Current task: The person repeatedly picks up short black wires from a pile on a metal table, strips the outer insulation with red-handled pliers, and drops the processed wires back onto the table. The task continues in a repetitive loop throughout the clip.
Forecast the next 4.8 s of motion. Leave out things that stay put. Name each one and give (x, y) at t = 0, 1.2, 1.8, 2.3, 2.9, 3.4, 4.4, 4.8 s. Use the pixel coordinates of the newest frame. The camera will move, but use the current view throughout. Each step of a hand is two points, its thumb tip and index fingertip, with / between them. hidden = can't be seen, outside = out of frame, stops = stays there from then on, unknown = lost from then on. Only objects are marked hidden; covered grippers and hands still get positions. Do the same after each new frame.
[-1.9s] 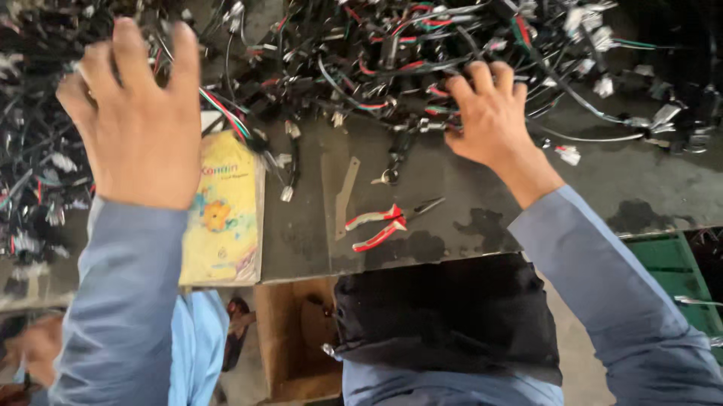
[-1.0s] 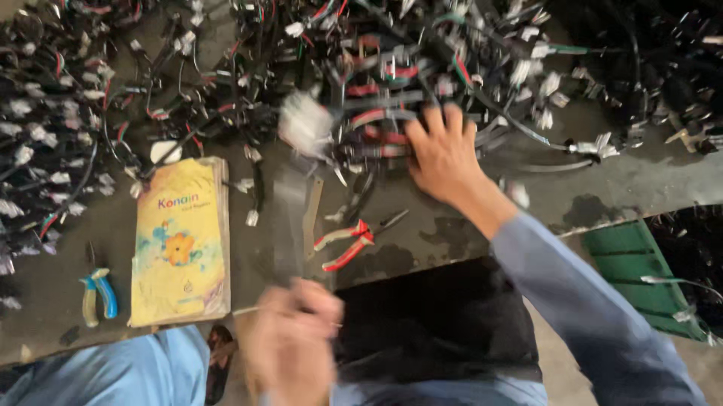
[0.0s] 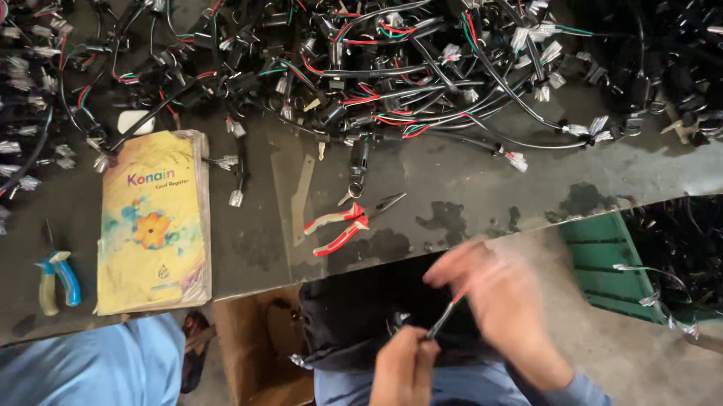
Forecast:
red-handled pliers: (354, 219) (354, 219) (354, 219) (354, 219) (380, 339) (403, 327) (391, 318) (391, 205)
black cable with switch and white connectors: (441, 321) (350, 287) (337, 281) (352, 298) (399, 261) (371, 261) hidden hidden
left hand: (426, 337)/(425, 334) (386, 317)/(374, 296) (410, 327)/(408, 310) (423, 346)/(422, 329) (404, 346)/(392, 333) (414, 344)/(405, 322) (404, 325)/(388, 311) (402, 218)/(382, 192)
right hand: (461, 279)/(447, 284) (399, 334)/(393, 308) (408, 334)/(412, 314) (421, 348)/(418, 337) (437, 327)/(431, 300) (428, 321)/(422, 282) (541, 242)/(547, 220) (464, 124)/(460, 103)

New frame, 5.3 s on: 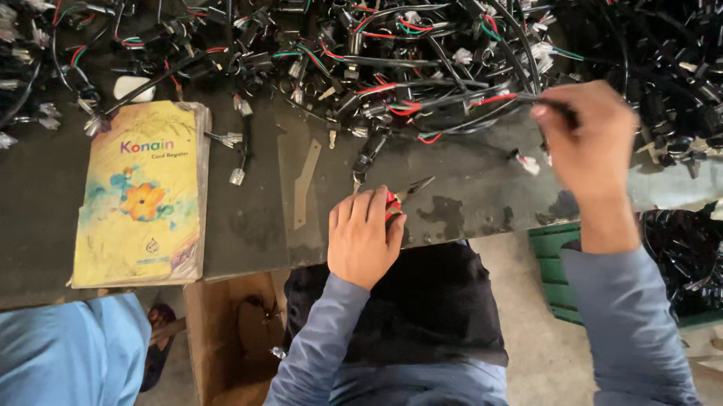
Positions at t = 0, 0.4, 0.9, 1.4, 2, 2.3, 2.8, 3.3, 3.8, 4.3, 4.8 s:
red-handled pliers: (394, 202) (393, 201) (381, 216) stops
black cable with switch and white connectors: (508, 104) (558, 108) (446, 328) (424, 325) (381, 302) (306, 307) (342, 303) hidden hidden hidden hidden
black cable with switch and white connectors: hidden hidden (449, 196) (449, 196) (449, 196) (449, 196) (449, 196) (449, 196) (474, 167) (477, 324) (432, 318)
left hand: (401, 219)/(384, 188) (403, 220)/(384, 189) (423, 336)/(420, 317) (410, 336)/(407, 328) (381, 333)/(395, 345) (323, 328)/(349, 332) (381, 333)/(390, 324) (368, 231)/(359, 210) (465, 174)/(474, 162) (438, 340)/(444, 329) (419, 335)/(418, 346)
right hand: (530, 119)/(537, 111) (537, 145)/(537, 147) (455, 323)/(455, 293) (453, 311)/(443, 294) (414, 366)/(407, 326) (390, 357)/(397, 332) (408, 367)/(417, 285) (407, 365)/(403, 329) (411, 361)/(407, 328) (498, 310)/(465, 296) (447, 332)/(443, 308)

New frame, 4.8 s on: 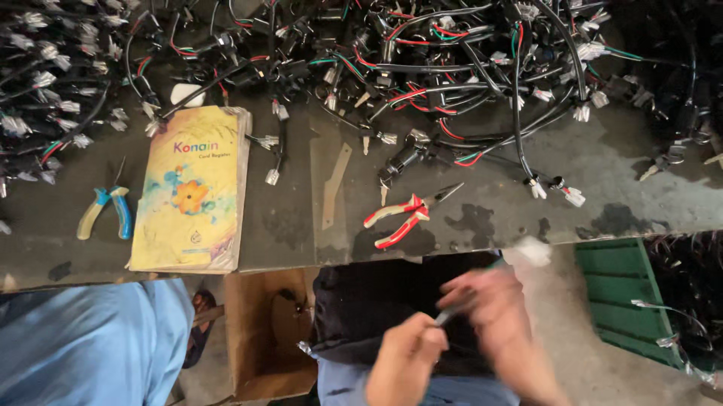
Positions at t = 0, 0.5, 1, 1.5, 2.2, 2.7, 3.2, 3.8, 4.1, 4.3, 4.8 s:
red-handled pliers: (413, 211) (413, 211) (413, 211) (413, 211) (413, 211) (413, 211) (427, 240) (430, 309) (412, 311) (412, 314) (419, 303)
black cable with switch and white connectors: (452, 310) (373, 282) (367, 281) (373, 272) (368, 307) (373, 301) (471, 236) (413, 256) (394, 251) (392, 260) (397, 257)
left hand: (442, 330)/(441, 341) (381, 308)/(402, 293) (415, 322)/(403, 296) (417, 318)/(404, 297) (434, 337)/(436, 324) (435, 347)/(436, 338) (426, 254)/(418, 245) (436, 333)/(428, 312) (417, 323)/(406, 311) (423, 324)/(408, 315) (432, 310)/(419, 298)
right hand: (469, 327)/(467, 303) (426, 351)/(418, 342) (420, 342)/(420, 316) (425, 341)/(427, 315) (432, 345)/(433, 323) (453, 357)/(443, 325) (476, 302)/(474, 280) (452, 318)/(444, 282) (441, 305)/(438, 282) (442, 301)/(438, 275) (450, 303)/(457, 280)

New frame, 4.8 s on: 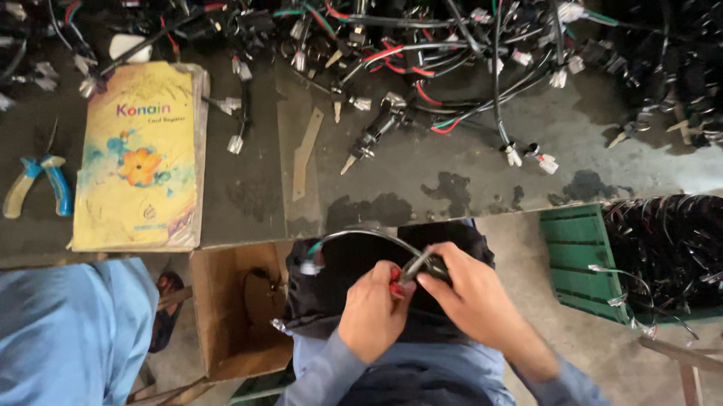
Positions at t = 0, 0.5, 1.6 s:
black cable with switch and white connectors: (378, 233) (429, 180) hidden
right hand: (430, 278)/(437, 255) (461, 246)/(468, 222) (421, 276)/(432, 259)

